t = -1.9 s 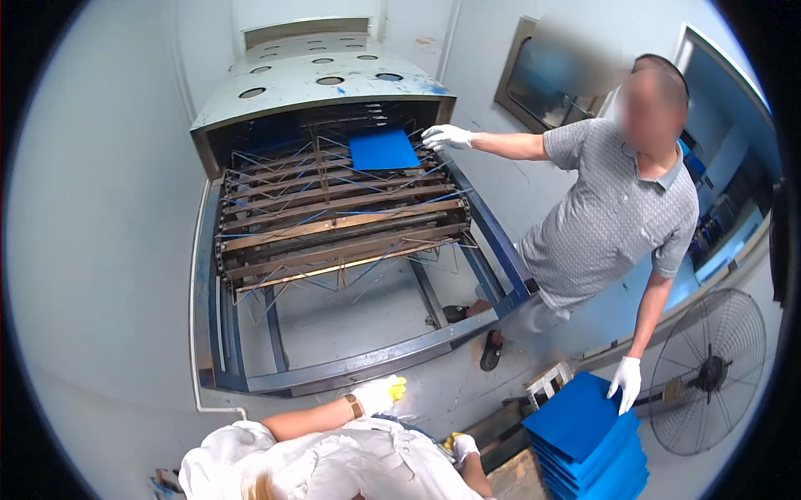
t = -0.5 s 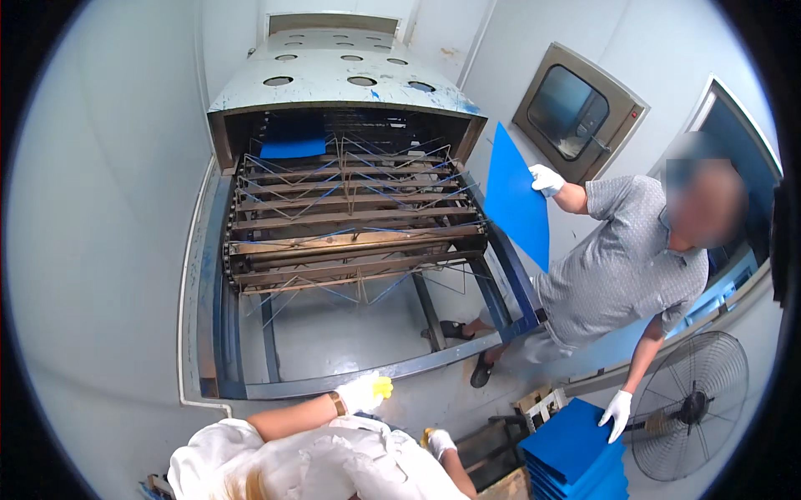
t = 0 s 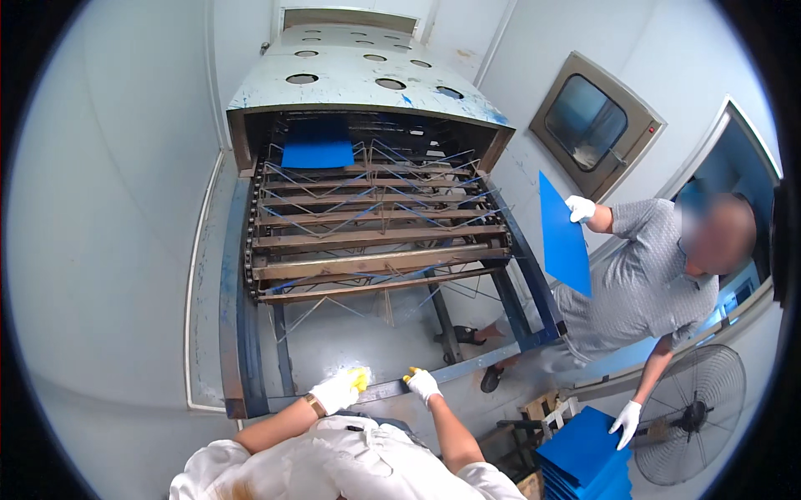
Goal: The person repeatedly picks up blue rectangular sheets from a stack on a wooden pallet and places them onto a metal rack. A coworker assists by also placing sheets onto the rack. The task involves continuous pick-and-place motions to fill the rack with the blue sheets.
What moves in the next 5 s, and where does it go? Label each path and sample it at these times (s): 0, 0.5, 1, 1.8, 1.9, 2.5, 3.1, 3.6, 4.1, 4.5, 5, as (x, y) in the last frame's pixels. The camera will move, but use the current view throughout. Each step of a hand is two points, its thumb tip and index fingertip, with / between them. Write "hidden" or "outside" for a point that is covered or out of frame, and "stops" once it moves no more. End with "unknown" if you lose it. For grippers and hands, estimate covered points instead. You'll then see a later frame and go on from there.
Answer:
blue rectangular sheet: (318, 147) (318, 147) (318, 147) (364, 164) (389, 189) (450, 329) (538, 362) (536, 382) (534, 387) (536, 389) (572, 421)
left hand: (357, 388)/(367, 379) (346, 377)/(350, 375) (332, 355)/(336, 347) (320, 327)/(324, 322) (333, 311)/(335, 301) (433, 307)/(433, 296) (409, 356)/(415, 366) (405, 362)/(412, 370) (401, 361)/(407, 370) (398, 361)/(405, 369) (393, 360)/(401, 369)
right hand: (406, 376)/(412, 370) (396, 386)/(404, 383) (326, 222)/(319, 223) (401, 215)/(399, 209) (427, 258)/(431, 248) (489, 387)/(487, 367) (504, 417)/(506, 411) (500, 424)/(501, 423) (498, 423)/(496, 424) (502, 425)/(499, 427) (538, 437)/(546, 439)

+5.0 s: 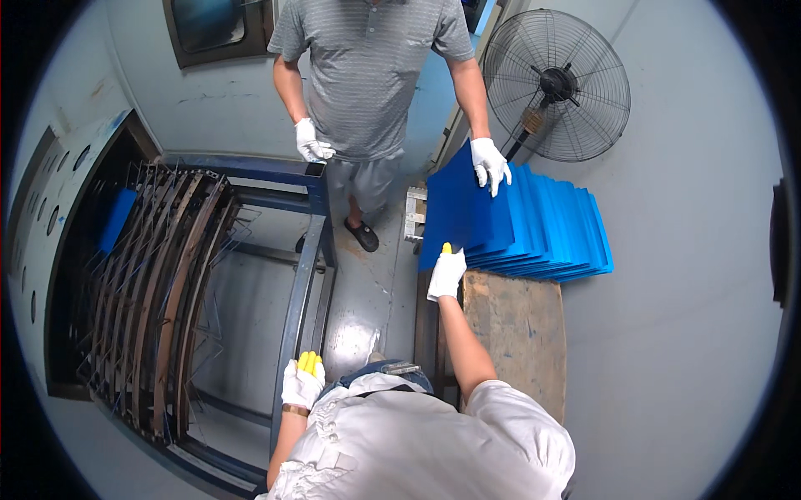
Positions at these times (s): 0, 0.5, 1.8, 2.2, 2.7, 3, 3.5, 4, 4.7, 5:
blue rectangular sheet: (451, 210) (444, 195) (451, 220) (451, 220) (451, 220) (451, 220) (451, 220) hidden hidden hidden
left hand: (290, 360)/(303, 355) (288, 362)/(301, 356) (304, 361)/(308, 354) (284, 361)/(292, 359) (305, 372)/(305, 364) (300, 371)/(302, 364) (276, 375)/(283, 371) (207, 394)/(214, 396) (211, 412)/(207, 400) (189, 405)/(192, 397)
right hand: (446, 250)/(455, 241) (448, 232)/(450, 222) (415, 338)/(418, 333) (411, 344)/(411, 347) (395, 331)/(391, 332) (408, 341)/(404, 342) (397, 347)/(395, 351) (284, 339)/(285, 341) (208, 380)/(219, 381) (94, 333)/(95, 333)

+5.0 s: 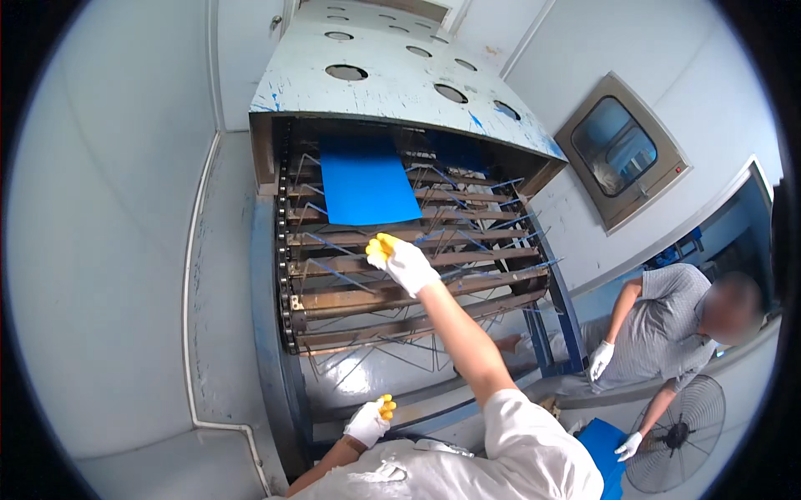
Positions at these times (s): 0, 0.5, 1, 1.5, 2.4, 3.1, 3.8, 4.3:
blue rectangular sheet: (368, 182) (395, 200) (486, 377) (548, 419) (590, 440) (594, 437) (587, 452) (587, 452)
left hand: (378, 401)/(387, 399) (372, 391)/(379, 389) (453, 365)/(461, 358) (525, 393)/(533, 398) unknown
right hand: (381, 249)/(375, 244) (425, 226)/(422, 223) (554, 407)/(542, 396) (548, 462)/(552, 449) (570, 454)/(573, 451) (572, 456)/(579, 452) outside unknown

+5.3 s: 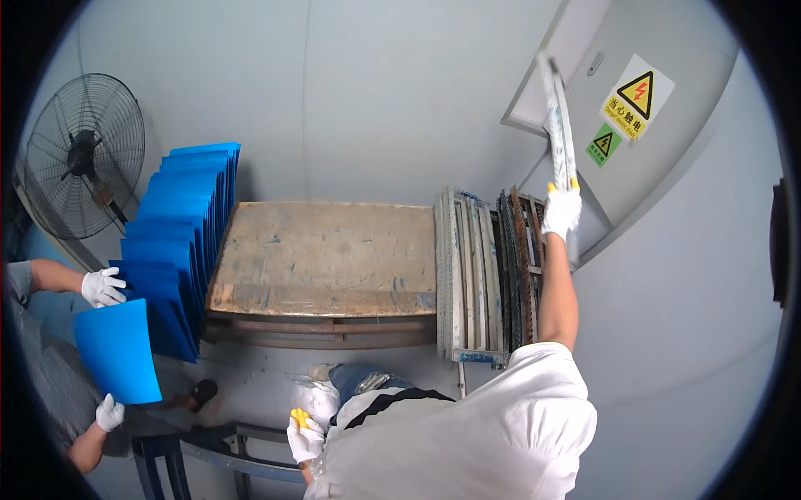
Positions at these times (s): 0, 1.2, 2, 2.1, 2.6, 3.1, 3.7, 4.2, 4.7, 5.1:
slotted metal rack: (559, 156) (248, 295) (248, 331) (248, 331) (248, 331) (248, 331) (248, 331) (248, 331) (248, 331) (267, 323)
blue rectangular sheet: hidden hidden hidden hidden hidden hidden hidden hidden outside (278, 157)
left hand: (290, 418)/(295, 414) (274, 381)/(287, 373) (320, 473)/(318, 464) (333, 481)/(326, 475) outside outside outside outside outside (286, 416)/(290, 414)
right hand: (555, 187)/(574, 182) (287, 301)/(293, 307) (264, 468)/(277, 471) (270, 484)/(286, 484) outside unknown

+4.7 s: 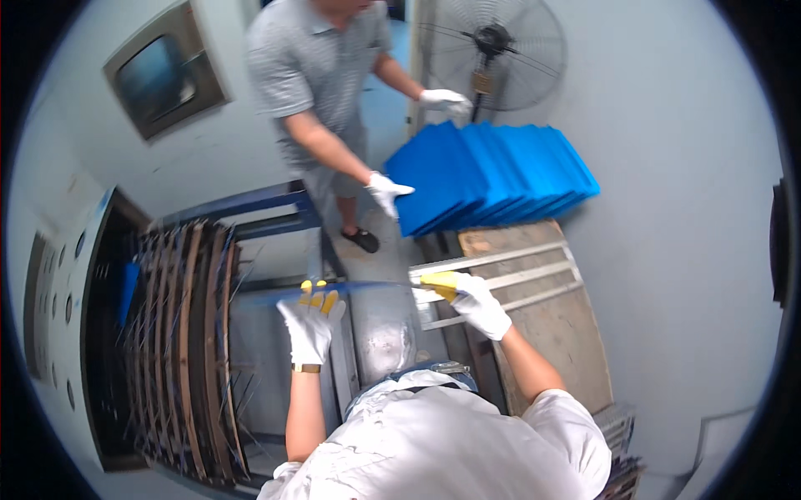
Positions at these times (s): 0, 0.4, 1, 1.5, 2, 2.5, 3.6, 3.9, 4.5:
slotted metal rack: (498, 282) (511, 277) (499, 292) (500, 292) (496, 295) (491, 296) (477, 298) (472, 276) (458, 209)
blue rectangular sheet: (328, 290) (618, 240) (591, 262) (587, 268) (582, 267) (580, 271) (558, 199) stops
left hand: (307, 302)/(319, 288) (418, 313)/(417, 316) (390, 320)/(391, 319) (390, 324)/(391, 322) (392, 329)/(391, 327) (391, 329)/(391, 327) (353, 348)/(356, 350) (333, 363)/(337, 363) (342, 321)/(346, 323)
right hand: (445, 298)/(434, 283) (608, 294)/(606, 288) (602, 295)/(601, 303) (599, 306)/(597, 312) (598, 301)/(596, 311) (595, 305)/(594, 311) (508, 320)/(506, 325) (504, 294)/(503, 298) (482, 228)/(481, 231)

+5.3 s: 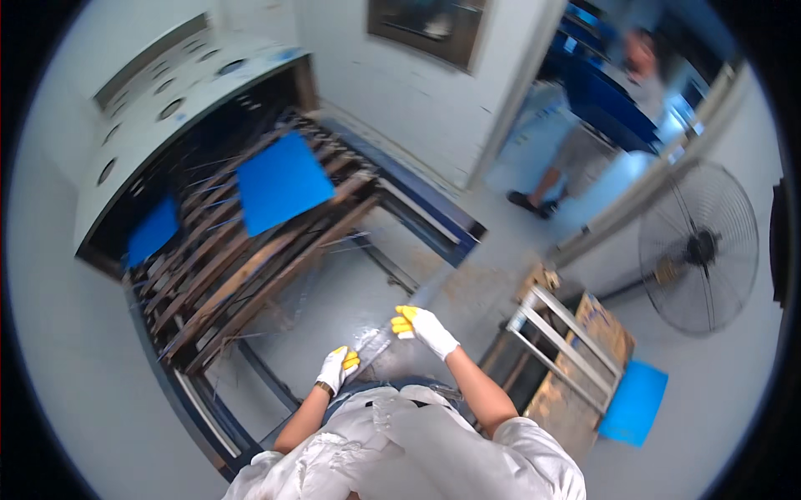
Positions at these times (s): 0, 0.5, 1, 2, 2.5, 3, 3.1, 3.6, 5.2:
blue rectangular sheet: (283, 182) (312, 181) (379, 297) (655, 399) (651, 409) stops
blue rectangular sheet: (151, 231) (151, 231) (151, 231) (151, 231) (151, 231) (151, 231) (151, 231) (151, 231) (334, 322)
left hand: (344, 351)/(349, 350) (310, 355)/(317, 354) (343, 285)/(353, 274) (447, 346)/(452, 352) (447, 357)/(451, 362) (432, 357)/(437, 361) (424, 358)/(431, 359) (325, 356)/(333, 359) (304, 262)/(335, 254)
right hand: (407, 310)/(399, 312) (294, 220)/(296, 213) (434, 314)/(425, 297) (636, 429)/(638, 423) (617, 440)/(613, 444) (578, 425)/(570, 432) (552, 411)/(539, 416) (327, 341)/(326, 340) (425, 349)/(418, 327)

